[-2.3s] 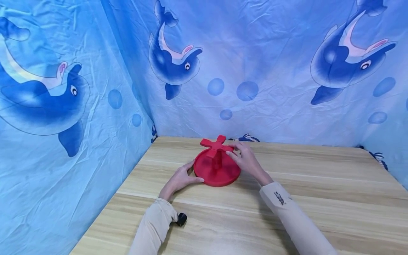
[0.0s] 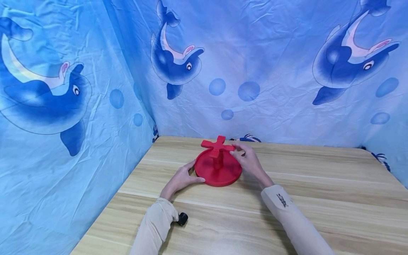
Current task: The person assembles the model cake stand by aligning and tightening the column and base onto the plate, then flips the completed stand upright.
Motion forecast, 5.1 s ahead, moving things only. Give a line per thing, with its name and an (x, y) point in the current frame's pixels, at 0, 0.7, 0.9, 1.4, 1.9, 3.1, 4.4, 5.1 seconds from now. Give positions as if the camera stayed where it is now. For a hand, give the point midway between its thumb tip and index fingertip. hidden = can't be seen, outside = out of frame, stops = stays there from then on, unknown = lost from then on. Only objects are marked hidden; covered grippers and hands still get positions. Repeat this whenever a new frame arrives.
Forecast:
right hand: (227, 149) (221, 157) (224, 156) (226, 154) (225, 154) (230, 146) (227, 153) (227, 154)

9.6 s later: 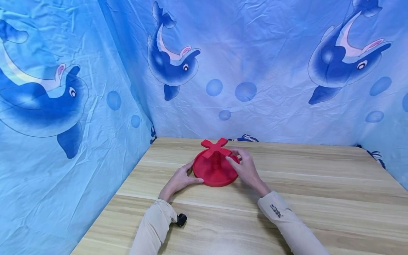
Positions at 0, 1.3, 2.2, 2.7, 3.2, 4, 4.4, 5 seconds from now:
red round cake stand plate: hidden (216, 169) (217, 168) (217, 168) (220, 167) (233, 156) (238, 160) (242, 161)
red cross-shaped stand base: (215, 147) (215, 147) (216, 147) (216, 147) (219, 141) (233, 134) hidden hidden
right hand: (225, 155) (224, 157) (235, 168) (233, 168) (237, 164) (254, 153) (258, 156) (264, 156)

